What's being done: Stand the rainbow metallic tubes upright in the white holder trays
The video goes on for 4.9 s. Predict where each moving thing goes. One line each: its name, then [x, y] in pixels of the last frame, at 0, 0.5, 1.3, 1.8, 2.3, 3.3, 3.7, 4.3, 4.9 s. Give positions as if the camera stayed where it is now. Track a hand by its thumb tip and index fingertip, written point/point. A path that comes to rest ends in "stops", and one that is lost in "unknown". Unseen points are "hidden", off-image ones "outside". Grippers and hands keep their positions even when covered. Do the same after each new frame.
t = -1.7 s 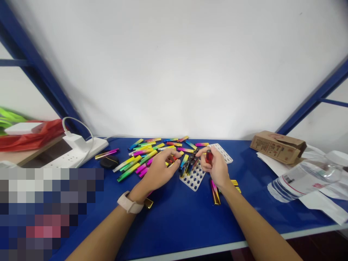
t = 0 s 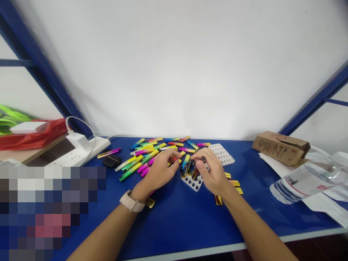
red and gold metallic tube: [196, 167] [192, 168] [190, 169] [188, 172] [188, 172] hidden hidden hidden hidden
silver and gold metallic tube: hidden hidden hidden [176, 165] [176, 163] [188, 157] [208, 153] [205, 154] [202, 156]
left hand: [179, 160]/[182, 158] [179, 159]/[181, 158] [175, 162]/[177, 162] [178, 168]/[177, 165] [177, 165]/[176, 167] [188, 163]/[180, 160] [189, 166]/[186, 156] [191, 179]/[192, 158] [191, 173]/[185, 170]
right hand: [198, 161]/[192, 161] [187, 169]/[190, 166] [185, 171]/[190, 167] [199, 158]/[197, 163] [203, 155]/[199, 156] [191, 163]/[191, 164] [209, 147]/[207, 147] [199, 152]/[203, 155] [194, 154]/[198, 157]

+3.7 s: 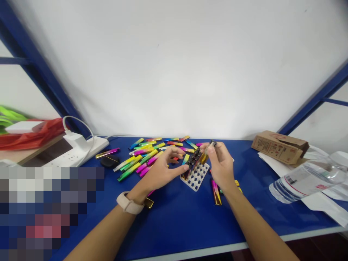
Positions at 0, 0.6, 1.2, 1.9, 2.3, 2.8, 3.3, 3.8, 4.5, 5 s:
silver and gold metallic tube: [207, 153] [205, 154] [201, 156] [203, 157] [207, 159] [210, 158] [207, 155] [206, 152] [198, 157] [195, 160]
left hand: [188, 166]/[185, 156] [190, 180]/[191, 158] [190, 173]/[183, 170] [186, 161]/[182, 165] [187, 162]/[183, 166] [187, 163]/[183, 166] [187, 162]/[183, 166] [185, 160]/[182, 165] [180, 172]/[183, 164] [179, 171]/[182, 165]
right hand: [208, 147]/[206, 147] [198, 152]/[202, 154] [193, 154]/[197, 156] [203, 147]/[198, 158] [203, 149]/[206, 166] [207, 147]/[209, 163] [210, 143]/[202, 151] [201, 148]/[198, 148] [196, 154]/[193, 151] [194, 159]/[190, 152]

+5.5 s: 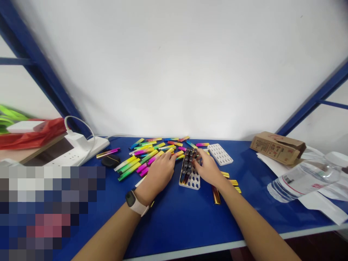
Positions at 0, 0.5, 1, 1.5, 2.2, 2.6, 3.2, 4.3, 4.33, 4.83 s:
blue and gold metallic tube: hidden [167, 149] [186, 154] [211, 155] [211, 152] [209, 152] [196, 159] hidden hidden hidden
red and gold metallic tube: hidden hidden hidden hidden hidden hidden hidden [171, 151] [177, 149] [209, 150]
left hand: [172, 164]/[176, 160] [174, 148]/[172, 145] [184, 156]/[184, 154] [180, 152]/[179, 154] [180, 153]/[180, 154] [180, 153]/[179, 154] [178, 166]/[183, 159] [176, 154]/[178, 146] [177, 154]/[178, 145] [180, 155]/[180, 145]
right hand: [194, 158]/[190, 152] [201, 154]/[199, 144] [194, 161]/[190, 151] [212, 146]/[208, 159] [204, 147]/[203, 152] [205, 148]/[203, 153] [196, 155]/[199, 161] [202, 152]/[198, 146] [201, 153]/[197, 146] [203, 150]/[205, 147]

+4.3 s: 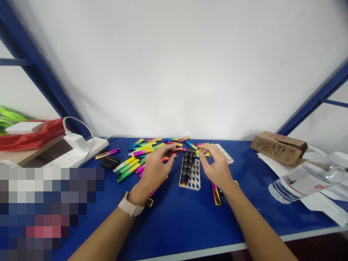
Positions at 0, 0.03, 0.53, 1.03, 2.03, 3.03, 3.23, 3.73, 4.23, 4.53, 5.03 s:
red and gold metallic tube: [171, 152] [176, 150] [209, 151] [210, 155] hidden [196, 163] [196, 163] [195, 161] [192, 164] hidden hidden
left hand: [175, 155]/[177, 146] [176, 155]/[178, 146] [179, 156]/[179, 145] [175, 160]/[179, 155] [176, 162]/[180, 157] [171, 162]/[175, 158] [172, 165]/[176, 159] [172, 165]/[176, 162] [172, 164]/[176, 161] [172, 161]/[177, 158] [182, 157]/[176, 151]
right hand: [202, 153]/[197, 147] [201, 154]/[196, 147] [203, 151]/[204, 148] [211, 145]/[204, 158] unknown

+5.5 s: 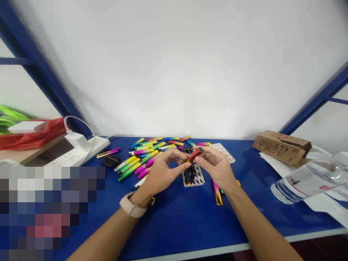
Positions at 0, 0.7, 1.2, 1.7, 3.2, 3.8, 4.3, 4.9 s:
red and gold metallic tube: [191, 157] [210, 155] [213, 156] [214, 155] [201, 163] [196, 166] [195, 168] hidden
left hand: [190, 165]/[186, 160] [175, 158]/[178, 159] [174, 159]/[179, 160] [176, 164]/[181, 165] [176, 165]/[179, 167] [165, 158]/[167, 156] [166, 158]/[166, 155] [164, 158]/[165, 159]
right hand: [196, 159]/[193, 149] [208, 145]/[206, 152] [211, 146]/[211, 159] [214, 144]/[210, 157] [196, 164]/[197, 167] [196, 168]/[196, 165] [197, 174]/[194, 162] [202, 171]/[194, 159]

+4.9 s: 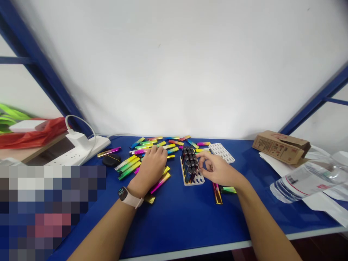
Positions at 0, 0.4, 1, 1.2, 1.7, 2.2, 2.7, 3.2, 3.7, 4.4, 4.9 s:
silver and gold metallic tube: hidden hidden [174, 149] [185, 157] [205, 151] [214, 155] [213, 155] [212, 153] [200, 168] [198, 173] [196, 174]
left hand: [164, 157]/[166, 158] [164, 157]/[168, 156] [180, 152]/[175, 145] [188, 161]/[183, 152] [189, 160]/[184, 158] [181, 155]/[180, 157] [182, 157]/[181, 159] [182, 155]/[180, 158] [179, 154]/[178, 157] [178, 159]/[180, 158] [179, 162]/[182, 157]
right hand: [202, 171]/[195, 158] [204, 162]/[198, 157] [199, 155]/[195, 153] [194, 158]/[194, 158] [210, 147]/[203, 147] [216, 143]/[208, 157] [212, 145]/[207, 154] [202, 151]/[210, 155] [200, 167]/[204, 175] [199, 176]/[202, 183] [202, 173]/[206, 173]

